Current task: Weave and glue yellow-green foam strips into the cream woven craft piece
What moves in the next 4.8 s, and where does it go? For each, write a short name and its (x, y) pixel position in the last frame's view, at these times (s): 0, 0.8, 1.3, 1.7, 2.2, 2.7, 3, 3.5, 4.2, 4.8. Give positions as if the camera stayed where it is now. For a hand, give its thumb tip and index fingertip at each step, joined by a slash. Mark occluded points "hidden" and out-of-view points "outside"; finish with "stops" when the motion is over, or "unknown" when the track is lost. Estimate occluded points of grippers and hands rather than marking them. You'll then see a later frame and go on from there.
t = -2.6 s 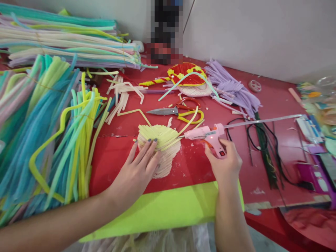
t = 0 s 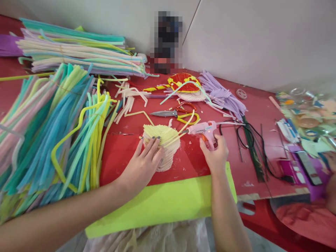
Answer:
pink hot glue gun: (206, 130) (202, 132) (222, 130) (219, 130) stops
left hand: (156, 159)/(161, 149) (157, 159)/(162, 150) (158, 159)/(162, 150) (157, 158)/(162, 149) (158, 148)/(159, 141) (157, 144)/(158, 145) (157, 144)/(158, 146) stops
right hand: (201, 140)/(210, 136) (201, 142)/(208, 135) (217, 137)/(227, 136) (213, 134)/(215, 129) (186, 133)/(181, 134) (190, 136)/(183, 136) (189, 136)/(181, 135) (188, 135)/(179, 135) (174, 159)/(170, 143) (173, 158)/(169, 144)

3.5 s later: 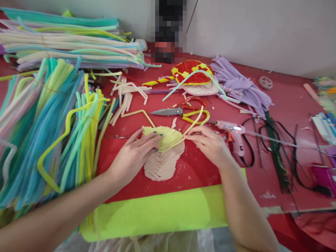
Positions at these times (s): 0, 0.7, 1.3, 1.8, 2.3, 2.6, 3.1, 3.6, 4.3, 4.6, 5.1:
right hand: (194, 139)/(184, 138) (177, 166)/(173, 149) stops

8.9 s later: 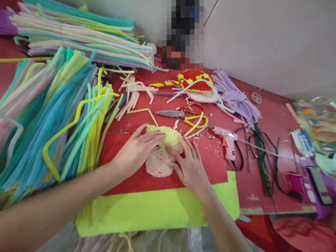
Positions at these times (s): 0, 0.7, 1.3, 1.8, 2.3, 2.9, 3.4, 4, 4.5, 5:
left hand: (157, 147)/(159, 149) (157, 148)/(160, 148) (158, 146)/(162, 145) (151, 137)/(161, 132) (165, 145)/(171, 137) (175, 162)/(176, 143) (175, 164)/(175, 145) (175, 164)/(174, 145) (174, 164)/(175, 145) (139, 144)/(143, 131)

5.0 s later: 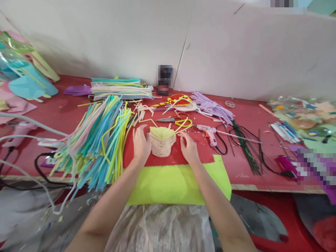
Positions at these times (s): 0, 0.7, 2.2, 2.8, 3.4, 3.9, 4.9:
pink hot glue gun: (209, 131) (209, 131) (209, 131) (209, 131) (209, 131) (209, 131) (217, 126)
cream and yellow-green woven craft piece: (162, 141) (163, 141) (172, 112) (163, 141) (164, 144) (164, 147) (164, 147)
left hand: (147, 133)/(149, 126) (151, 133)/(148, 125) (134, 123)/(148, 121) (152, 134)/(148, 124) (151, 134)/(150, 126) (139, 129)/(142, 127) (165, 150)/(170, 140)
right hand: (182, 139)/(179, 132) (181, 140)/(179, 133) (184, 113)/(184, 113) (172, 140)/(174, 140) (177, 144)/(180, 139) (187, 139)/(187, 139) (218, 131)/(219, 131)

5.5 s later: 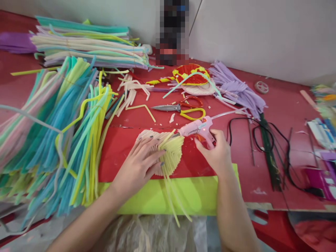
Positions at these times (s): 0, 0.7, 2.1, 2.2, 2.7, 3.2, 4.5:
pink hot glue gun: (200, 129) (191, 132) (199, 131) (200, 131) (205, 130) (216, 127) (223, 126)
left hand: (157, 161)/(165, 154) (157, 160)/(166, 152) (157, 160)/(164, 152) (157, 160)/(164, 152) (157, 160)/(164, 151) (156, 160)/(164, 152) (167, 145)/(167, 139)
right hand: (197, 141)/(207, 132) (191, 142)/(198, 135) (200, 141)/(205, 133) (201, 141)/(207, 133) (205, 140)/(212, 132) (211, 137)/(222, 129) (179, 131)/(177, 131)

